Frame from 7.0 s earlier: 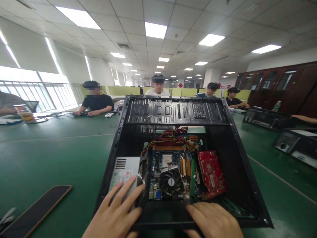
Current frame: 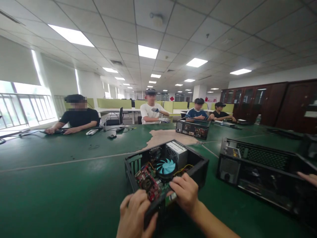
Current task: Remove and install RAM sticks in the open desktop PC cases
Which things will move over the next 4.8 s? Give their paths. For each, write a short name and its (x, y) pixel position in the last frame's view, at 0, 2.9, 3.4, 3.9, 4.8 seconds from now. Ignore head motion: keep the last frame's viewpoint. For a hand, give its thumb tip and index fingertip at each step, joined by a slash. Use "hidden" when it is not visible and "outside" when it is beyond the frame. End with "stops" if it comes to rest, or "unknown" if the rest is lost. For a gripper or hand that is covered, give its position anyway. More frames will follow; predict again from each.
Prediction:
black PC case with teal fan: (166, 175) (194, 129) stops
black mesh PC case with dark fan: (263, 175) (263, 175) (263, 175) (166, 190) (161, 135)
RAM stick: hidden (181, 199) (189, 201) (190, 214) (166, 219)
right hand: (168, 188)/(168, 183) (188, 206)/(188, 205) (198, 208)/(203, 208) (184, 192)/(180, 184) (173, 217)/(178, 234)

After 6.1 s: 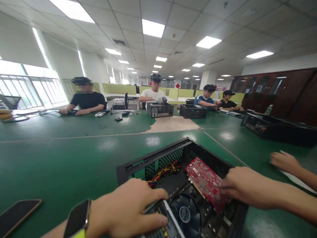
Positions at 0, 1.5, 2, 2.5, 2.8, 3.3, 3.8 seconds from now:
black mesh PC case with red graphics card: (183, 195) (177, 206) (169, 174) (158, 133) (152, 118) stops
left hand: (167, 219)/(166, 207) (169, 201)/(168, 196) unknown
right hand: (225, 192)/(232, 200) (183, 196)/(179, 188) unknown

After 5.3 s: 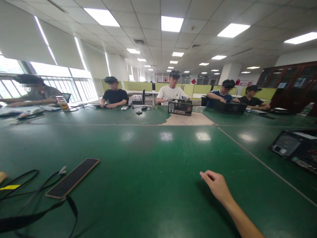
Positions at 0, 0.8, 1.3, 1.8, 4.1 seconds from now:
black PC case with silver drive bays: (296, 150) (296, 150) (296, 150) (250, 159) (192, 165)
right hand: (201, 172)/(204, 181) (199, 174)/(201, 183) (185, 179)/(187, 186) (245, 168)/(252, 153) (177, 159)/(175, 158)

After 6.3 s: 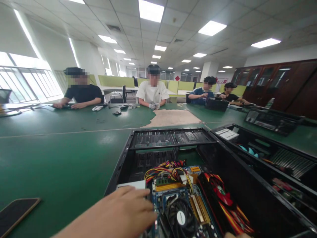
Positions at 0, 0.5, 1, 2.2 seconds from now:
black PC case with silver drive bays: hidden (164, 129) (163, 113) (163, 113)
black PC case with teal fan: (270, 165) (270, 165) hidden (171, 209)

